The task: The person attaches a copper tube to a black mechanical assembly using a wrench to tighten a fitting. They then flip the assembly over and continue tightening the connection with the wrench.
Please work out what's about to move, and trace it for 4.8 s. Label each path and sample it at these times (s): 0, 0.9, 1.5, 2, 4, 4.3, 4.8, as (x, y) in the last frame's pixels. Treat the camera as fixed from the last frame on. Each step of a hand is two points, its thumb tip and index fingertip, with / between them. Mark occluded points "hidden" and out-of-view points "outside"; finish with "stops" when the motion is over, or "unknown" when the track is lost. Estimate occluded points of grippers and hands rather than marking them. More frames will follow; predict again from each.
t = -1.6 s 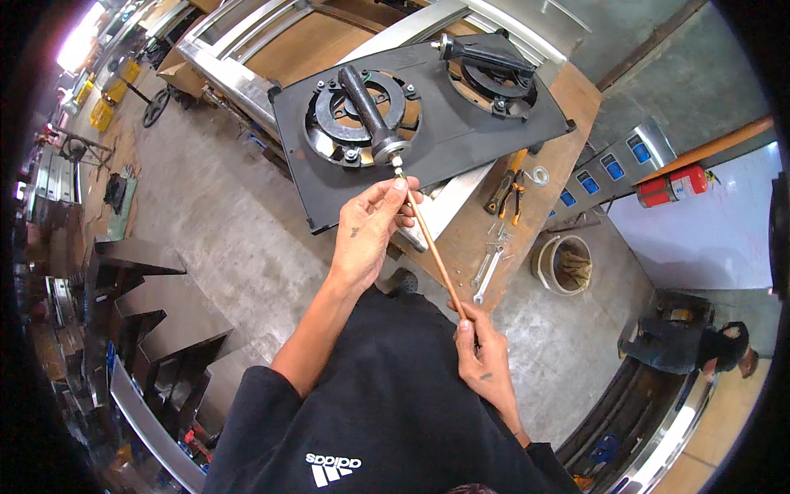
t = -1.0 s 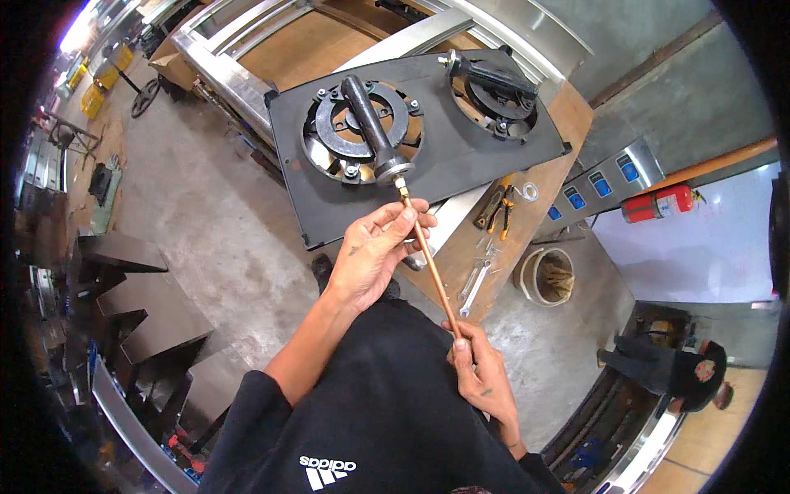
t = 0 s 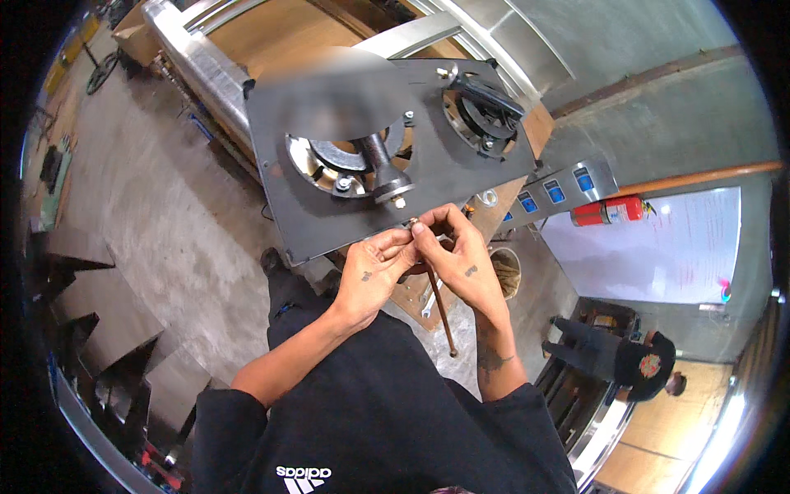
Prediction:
copper tube with brass fittings: (437, 291) (481, 300) (448, 304) (430, 300) (433, 299) (428, 295) (430, 291)
left hand: (418, 242)/(424, 233) (486, 276)/(484, 269) (439, 256)/(442, 246) (406, 243)/(413, 231) (414, 252)/(419, 240) stops
right hand: (415, 228)/(420, 228) (499, 274)/(497, 260) (436, 242)/(432, 237) (397, 212)/(400, 212) (408, 213)/(404, 225) (412, 199)/(385, 221) (408, 201)/(387, 223)

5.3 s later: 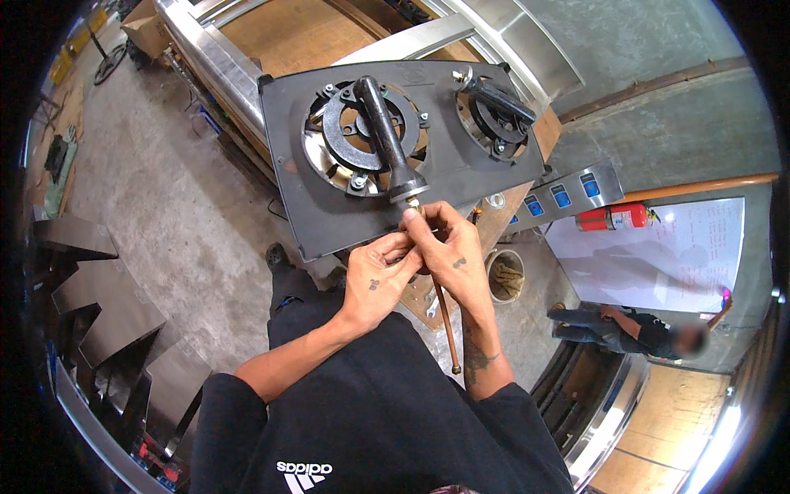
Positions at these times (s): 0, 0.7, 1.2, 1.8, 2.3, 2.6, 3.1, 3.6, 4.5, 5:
right hand: (411, 212)/(413, 224) (415, 209)/(406, 224) (417, 205)/(401, 221) (414, 207)/(405, 221) (412, 206)/(400, 226) (410, 214)/(419, 216) (411, 204)/(407, 224) (414, 194)/(396, 223) (409, 206)/(401, 225) (408, 211)/(400, 230)

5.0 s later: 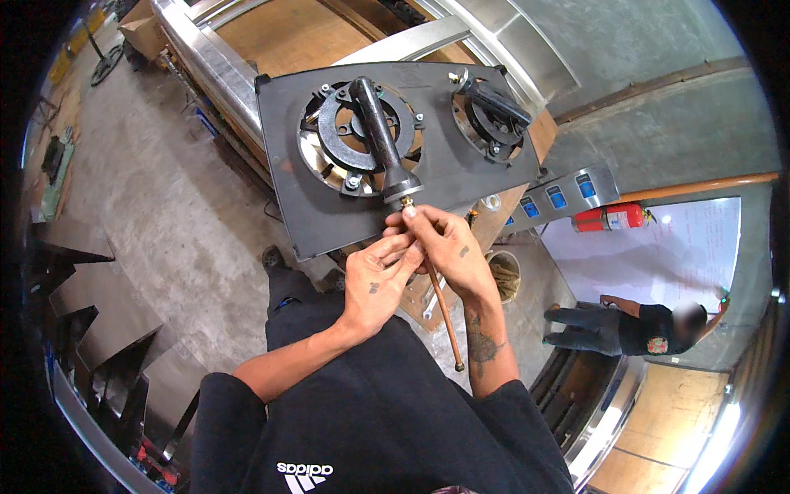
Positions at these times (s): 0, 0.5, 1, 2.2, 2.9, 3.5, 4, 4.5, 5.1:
small double open-ended wrench: hidden hidden hidden hidden hidden (433, 284) (433, 284) (422, 286) (349, 318)
long silver combination wrench: (431, 305) (431, 305) (431, 305) (431, 305) (431, 305) (431, 305) (431, 305) (431, 305) (436, 284)
left hand: (420, 246)/(425, 238) (425, 251)/(431, 241) (428, 260)/(438, 258) (414, 252)/(421, 248) (414, 250)/(422, 247) (404, 230)/(411, 230) (365, 275)/(369, 296) (399, 302)/(388, 297) (333, 316)/(327, 309)
right hand: (404, 213)/(396, 231) (411, 213)/(399, 226) (416, 220)/(405, 236) (384, 216)/(417, 223) (397, 215)/(417, 224) (511, 230)/(499, 232) (421, 287)/(428, 285) (417, 284)/(417, 284) (425, 299)/(437, 293)

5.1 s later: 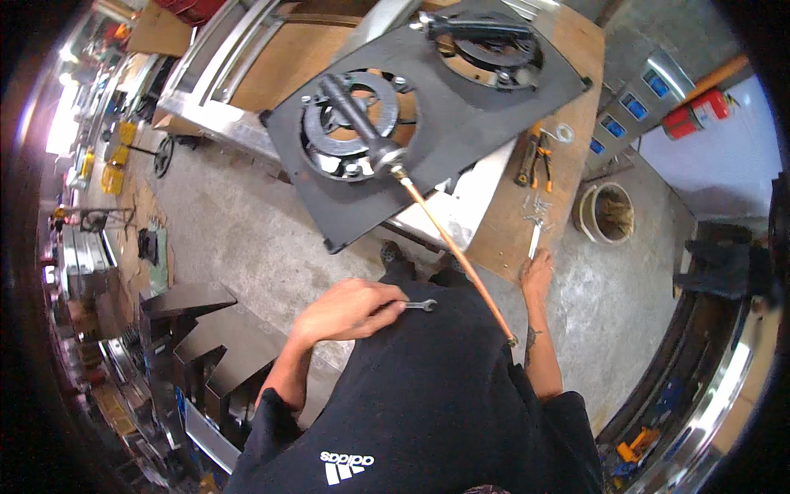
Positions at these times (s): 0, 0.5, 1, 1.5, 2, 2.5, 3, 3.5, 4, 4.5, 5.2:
small double open-ended wrench: (401, 305) (359, 192) (364, 185) (376, 187) (362, 193) (292, 200) (289, 195) (288, 197) (322, 232) (368, 190) (368, 187)
long silver combination wrench: (535, 241) (538, 235) (542, 237) (570, 220) (558, 157) (542, 159) (535, 160) (532, 163) (525, 170) (521, 176) (511, 175)
left hand: (396, 305)/(395, 299) (363, 202)/(357, 192) (368, 195)/(356, 193) (383, 195)/(370, 197) (367, 195)/(365, 190) (297, 182)/(313, 171) (293, 177)/(307, 172) (292, 178)/(303, 173) (334, 229)/(330, 216) (374, 207)/(370, 188) (372, 201)/(369, 187)
right hand: (527, 259)/(538, 250) (524, 255)/(544, 247) (531, 255)/(543, 249) (569, 236)/(566, 235) (546, 163)/(545, 136) (530, 159)/(528, 138) (523, 160)/(520, 139) (520, 163)/(517, 143) (516, 169)/(511, 149) (512, 175)/(506, 157) (503, 173)/(495, 156)

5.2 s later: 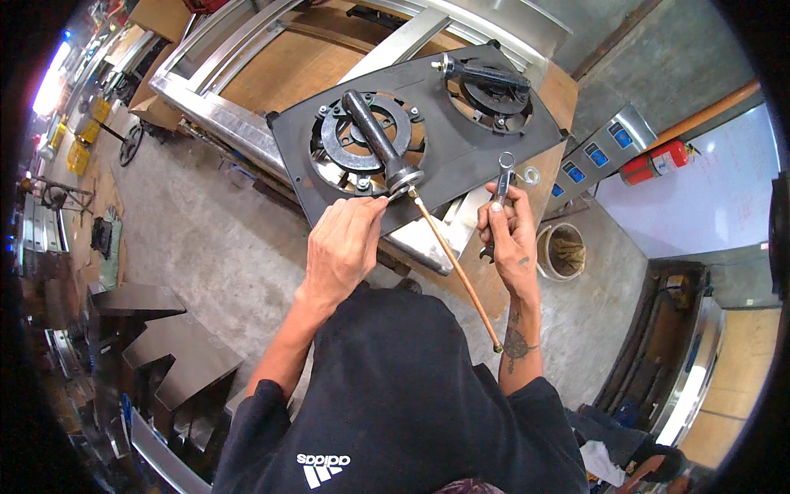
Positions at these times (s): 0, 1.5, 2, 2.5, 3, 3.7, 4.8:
long silver combination wrench: (497, 206) (374, 182) (346, 240) (460, 161) (455, 156) (413, 188) (472, 138)
left hand: (374, 216)/(378, 202) (390, 212)/(390, 204) (371, 230)/(374, 220) (385, 215)/(379, 215) stops
right hand: (493, 204)/(486, 189) (378, 182)/(376, 189) (363, 253)/(344, 245) (495, 133)/(478, 137) (459, 152)/(446, 158) (412, 207)/(426, 196) (449, 162)/(446, 145)

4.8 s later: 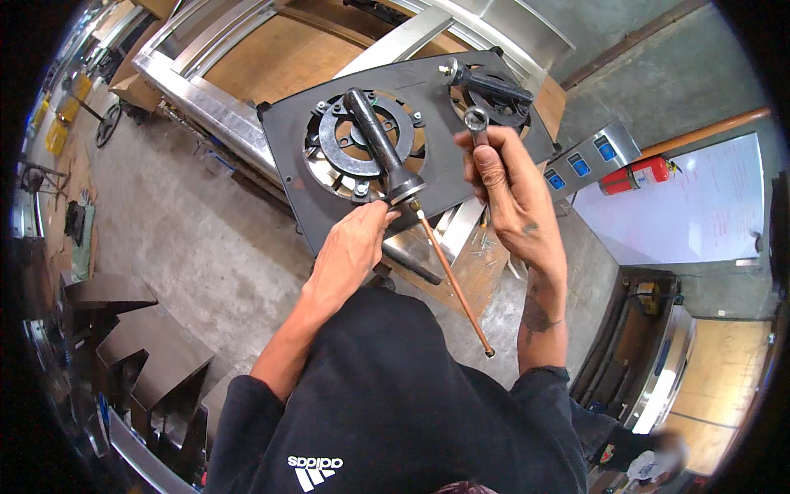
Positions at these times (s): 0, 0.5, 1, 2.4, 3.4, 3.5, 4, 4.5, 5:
long silver combination wrench: (481, 151) (361, 253) (355, 244) (384, 201) (475, 165) (470, 170) (470, 180) (460, 189) (449, 187)
left hand: (382, 220)/(379, 217) (389, 222)/(376, 218) (390, 224)/(385, 215) (389, 224)/(388, 209) (371, 223)/(374, 217) (366, 227)/(372, 217) (389, 222)/(373, 225) (391, 223)/(368, 233) (386, 220)/(364, 226)
right hand: (457, 173)/(453, 154) (347, 301)/(329, 286) (338, 287)/(316, 273) (366, 219)/(371, 189) (487, 114)/(474, 145) (460, 127)/(468, 130) (438, 173)/(485, 188) (451, 163)/(480, 181) (439, 180)/(464, 177)

